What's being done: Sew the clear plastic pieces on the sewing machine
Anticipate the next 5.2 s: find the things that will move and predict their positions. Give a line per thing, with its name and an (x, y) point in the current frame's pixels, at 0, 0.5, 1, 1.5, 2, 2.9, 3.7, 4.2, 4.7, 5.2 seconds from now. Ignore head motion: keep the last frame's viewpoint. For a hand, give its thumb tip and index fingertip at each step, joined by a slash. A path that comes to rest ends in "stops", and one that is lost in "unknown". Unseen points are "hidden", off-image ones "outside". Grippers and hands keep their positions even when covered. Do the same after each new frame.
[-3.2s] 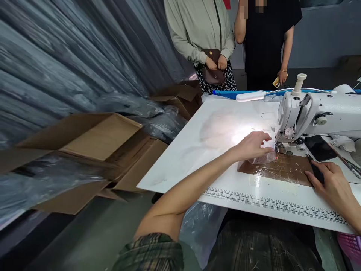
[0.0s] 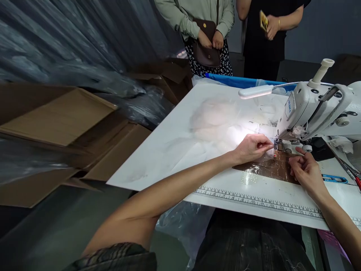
left hand: (273, 146)/(271, 150) (272, 143)/(273, 146) (270, 142)/(271, 146) (270, 142)/(270, 147) (270, 142)/(270, 147) (270, 142)/(270, 147) (271, 145)/(274, 144) (269, 153)/(263, 138) (273, 149)/(269, 146) unknown
right hand: (286, 156)/(292, 152) (283, 150)/(279, 148) (280, 149)/(277, 144) (279, 149)/(276, 144) (279, 149)/(276, 144) (282, 146)/(283, 145) (278, 145)/(280, 146) (282, 162)/(284, 166) (283, 165)/(280, 166) (278, 162)/(268, 158)

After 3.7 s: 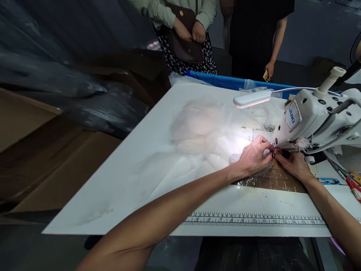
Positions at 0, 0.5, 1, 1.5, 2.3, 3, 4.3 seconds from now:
sheer translucent plastic piece: (258, 167) (262, 163) (258, 164) (256, 164) (255, 163) (257, 160) hidden
left hand: (269, 153)/(271, 151) (268, 161)/(260, 146) (270, 156)/(265, 153) unknown
right hand: (275, 151)/(276, 151) (282, 171)/(283, 174) (283, 174)/(279, 175) (278, 172)/(267, 167) (276, 167)/(269, 158) (287, 163)/(279, 157) (287, 168)/(279, 163)

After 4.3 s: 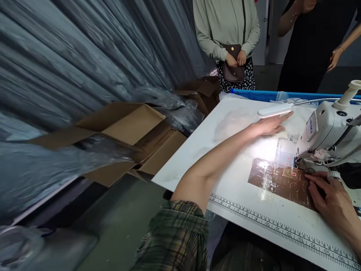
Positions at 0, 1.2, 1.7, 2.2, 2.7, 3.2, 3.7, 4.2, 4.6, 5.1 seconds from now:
sheer translucent plastic piece: hidden (268, 178) (272, 187) (279, 173) (279, 173) (284, 173) (281, 181) (280, 187) (281, 187) (289, 183)
right hand: (310, 183)/(304, 176) (278, 161)/(268, 159) (287, 212)/(277, 201) (304, 195)/(292, 181) (304, 182)/(290, 174) (299, 177)/(297, 179) (310, 176)/(308, 182) (295, 183)/(295, 182) (310, 178)/(311, 182) (304, 181)/(303, 185)

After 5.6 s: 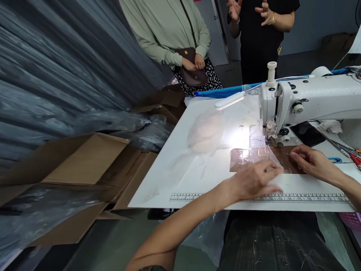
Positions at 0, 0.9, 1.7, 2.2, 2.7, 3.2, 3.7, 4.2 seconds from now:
left hand: (279, 179)/(277, 168) (260, 145)/(257, 149) (268, 156)/(261, 159) (257, 150)/(254, 151) (256, 148)/(256, 143) (262, 156)/(263, 160) stops
right hand: (289, 153)/(292, 157) (268, 156)/(274, 162) (282, 193)/(290, 199) (274, 158)/(265, 156) (271, 153)/(262, 149) (271, 153)/(262, 148) (272, 154)/(263, 150) (275, 150)/(268, 147)

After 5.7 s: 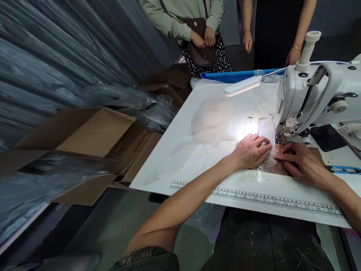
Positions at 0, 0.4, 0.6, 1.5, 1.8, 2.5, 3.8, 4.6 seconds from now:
left hand: (269, 151)/(271, 146) (270, 152)/(272, 146) (270, 153)/(272, 145) (271, 149)/(271, 143) (271, 149)/(271, 143) (273, 148)/(272, 143) (269, 159)/(270, 160) (264, 160)/(271, 158)
right hand: (283, 160)/(272, 158) (283, 160)/(272, 158) (283, 160)/(273, 158) (282, 158)/(273, 152) (282, 158)/(272, 152) (282, 157)/(274, 152) (284, 157)/(273, 151) (281, 155)/(273, 148)

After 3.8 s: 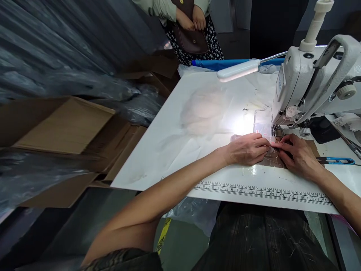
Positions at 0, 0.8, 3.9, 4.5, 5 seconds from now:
sheer translucent plastic piece: (261, 149) (259, 146) (249, 153) (251, 150) (247, 151)
left hand: (266, 152)/(266, 153) (261, 154)/(267, 151) (232, 145)/(233, 138) (238, 137)/(234, 139) (249, 165)/(246, 158)
right hand: (281, 149)/(270, 144) (278, 148)/(270, 141) (298, 170)/(294, 159) stops

